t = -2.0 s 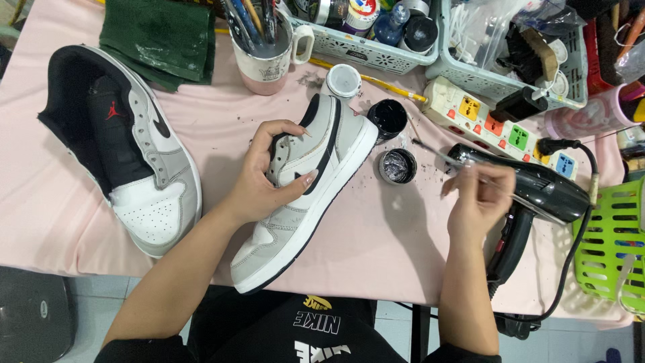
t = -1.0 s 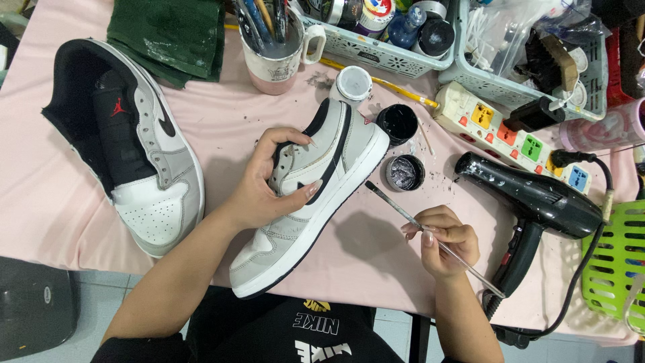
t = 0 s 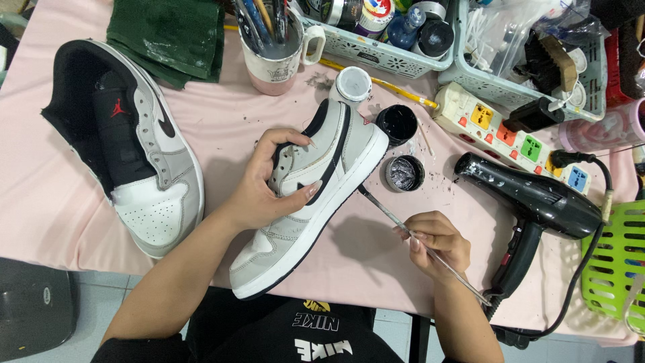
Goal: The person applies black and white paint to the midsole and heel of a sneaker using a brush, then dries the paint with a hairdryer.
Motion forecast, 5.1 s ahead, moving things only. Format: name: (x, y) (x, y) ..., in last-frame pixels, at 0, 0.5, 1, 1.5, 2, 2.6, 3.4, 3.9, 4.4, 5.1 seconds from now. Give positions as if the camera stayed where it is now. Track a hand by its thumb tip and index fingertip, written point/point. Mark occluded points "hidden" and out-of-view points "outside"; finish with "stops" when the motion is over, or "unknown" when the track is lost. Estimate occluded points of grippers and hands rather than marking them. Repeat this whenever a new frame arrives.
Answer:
long thin paintbrush: (424, 245) (427, 243) (427, 243) (428, 242) (439, 240) (436, 239) (450, 241) (442, 237) (440, 240) (499, 219)
right hand: (410, 232)/(425, 235) (412, 233)/(426, 234) (413, 232)/(425, 231) (416, 229)/(428, 230) (428, 227)/(440, 226) (426, 226)/(437, 227) (441, 227)/(452, 231) (431, 223)/(444, 224) (430, 226)/(442, 228) (501, 213)/(510, 214)

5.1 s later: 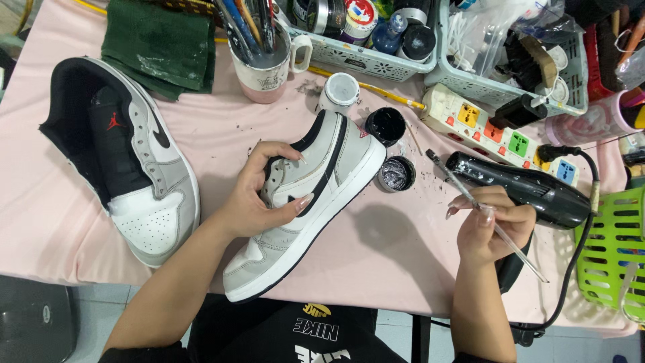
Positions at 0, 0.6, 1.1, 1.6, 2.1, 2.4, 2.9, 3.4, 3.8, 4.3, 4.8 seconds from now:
long thin paintbrush: (487, 216) (444, 241) (441, 241) (441, 241) (439, 243) (485, 210) (439, 142) (414, 137) (411, 137) (421, 140) (488, 174)
right hand: (488, 210)/(497, 210) (434, 232)/(446, 230) (430, 230)/(442, 230) (431, 230)/(443, 228) (427, 231)/(439, 233) (493, 210)/(495, 212) (414, 134)/(429, 135) (393, 130)/(413, 138) (391, 128)/(410, 135) (401, 136)/(416, 140) (499, 161)/(490, 177)

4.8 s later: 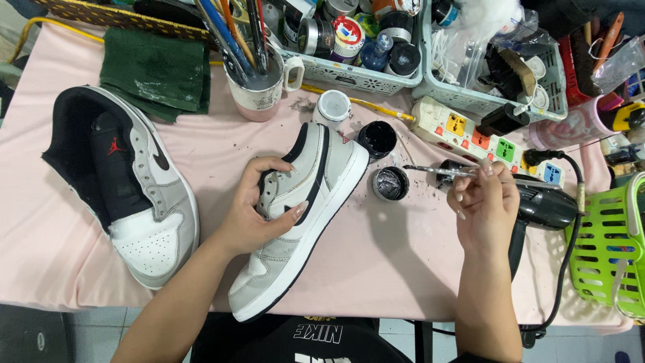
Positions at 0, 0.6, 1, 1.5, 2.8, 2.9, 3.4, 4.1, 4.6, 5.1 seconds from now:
long thin paintbrush: (482, 176) (490, 193) (449, 201) (444, 198) (473, 202) (483, 195) (484, 197) (481, 194) (483, 198) (467, 193)
right hand: (492, 163)/(483, 179) (473, 178)/(475, 184) (429, 192)/(431, 190) (430, 193)/(433, 193) (455, 185)/(456, 195) (475, 181)/(470, 198) (482, 186)/(481, 196) (474, 181)/(469, 199) (486, 186)/(477, 201) (467, 180)/(461, 195)

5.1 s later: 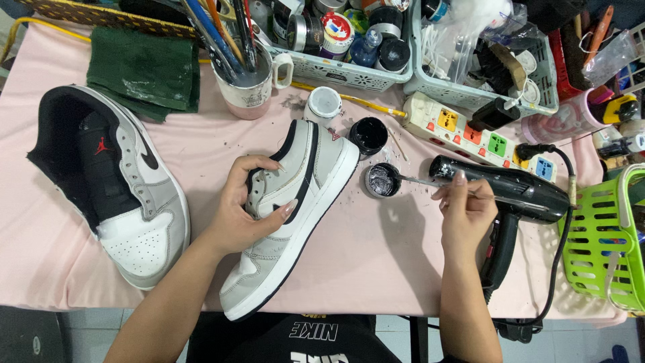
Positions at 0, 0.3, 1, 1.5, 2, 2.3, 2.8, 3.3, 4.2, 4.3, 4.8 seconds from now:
long thin paintbrush: (459, 190) (475, 198) (419, 249) (426, 249) (415, 250) (413, 253) (415, 248) (409, 255) (425, 240) stops
right hand: (459, 176)/(453, 191) (484, 186)/(476, 195) (405, 235)/(417, 234) (412, 234)/(429, 237) (401, 235)/(414, 236) (396, 239)/(409, 240) (400, 233)/(413, 234) (391, 242)/(405, 242) (408, 223)/(422, 222) stops

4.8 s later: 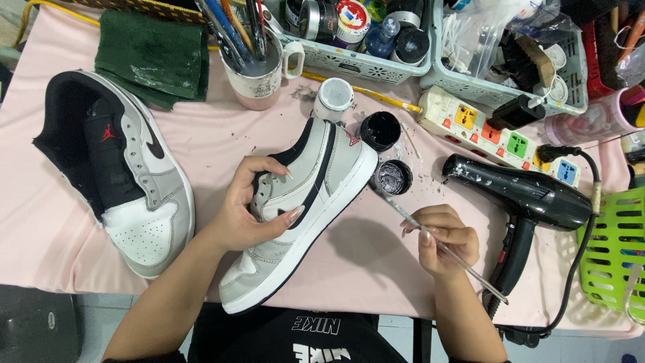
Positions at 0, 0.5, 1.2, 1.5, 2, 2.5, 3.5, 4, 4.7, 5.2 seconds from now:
grey and white sneaker with black swoosh: (299, 216) (299, 216) (299, 217) (299, 217) (299, 217) (298, 218) (297, 216) (290, 212) (278, 231) (277, 246)
long thin paintbrush: (439, 243) (440, 242) (436, 246) (442, 241) (443, 237) (444, 233) (462, 230) (454, 235) (465, 290) (427, 318)
left hand: (292, 215)/(280, 172) (292, 214)/(280, 173) (291, 216)/(281, 173) (292, 216)/(280, 173) (292, 216)/(280, 173) (292, 215)/(281, 173) (290, 213)/(279, 171) (281, 200)/(266, 158) (254, 198)/(252, 142) (241, 212)/(254, 154)
right hand: (424, 226)/(438, 229) (424, 227)/(437, 227) (420, 230)/(432, 230) (424, 225)/(438, 228) (429, 221)/(443, 220) (430, 217)/(444, 218) (452, 213)/(460, 216) (449, 218)/(453, 224) (459, 275)/(465, 275) (403, 286)/(421, 291)

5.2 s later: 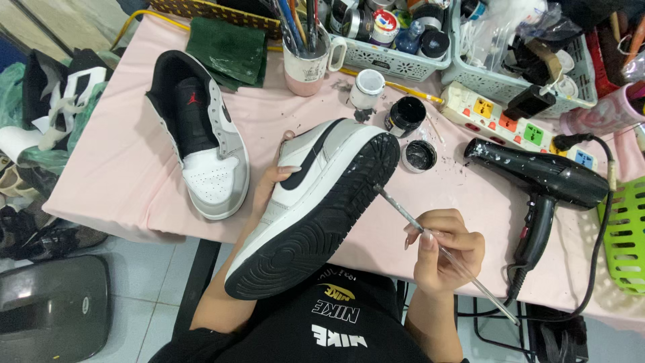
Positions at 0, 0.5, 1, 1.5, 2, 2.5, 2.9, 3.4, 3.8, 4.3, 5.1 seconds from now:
long thin paintbrush: (446, 254) (437, 258) (443, 260) (451, 259) (445, 254) (471, 253) (455, 260) (465, 262) (458, 256) (455, 256) (460, 254)
left hand: (287, 171)/(298, 131) (287, 177)/(315, 155) (288, 178)/(317, 159) (288, 182)/(306, 151) (290, 185)/(305, 150) (286, 184)/(297, 146) (280, 190)/(288, 147) (282, 191)/(291, 142) (281, 191)/(291, 142) stops
right hand: (425, 227)/(441, 230) (411, 228)/(429, 235) (418, 228)/(435, 235) (430, 227)/(447, 235) (424, 225)/(439, 232) (464, 233)/(476, 239) (434, 232)/(453, 237) (450, 233)/(468, 242) (443, 227)/(457, 236) (437, 223)/(452, 236) (442, 221)/(453, 236)

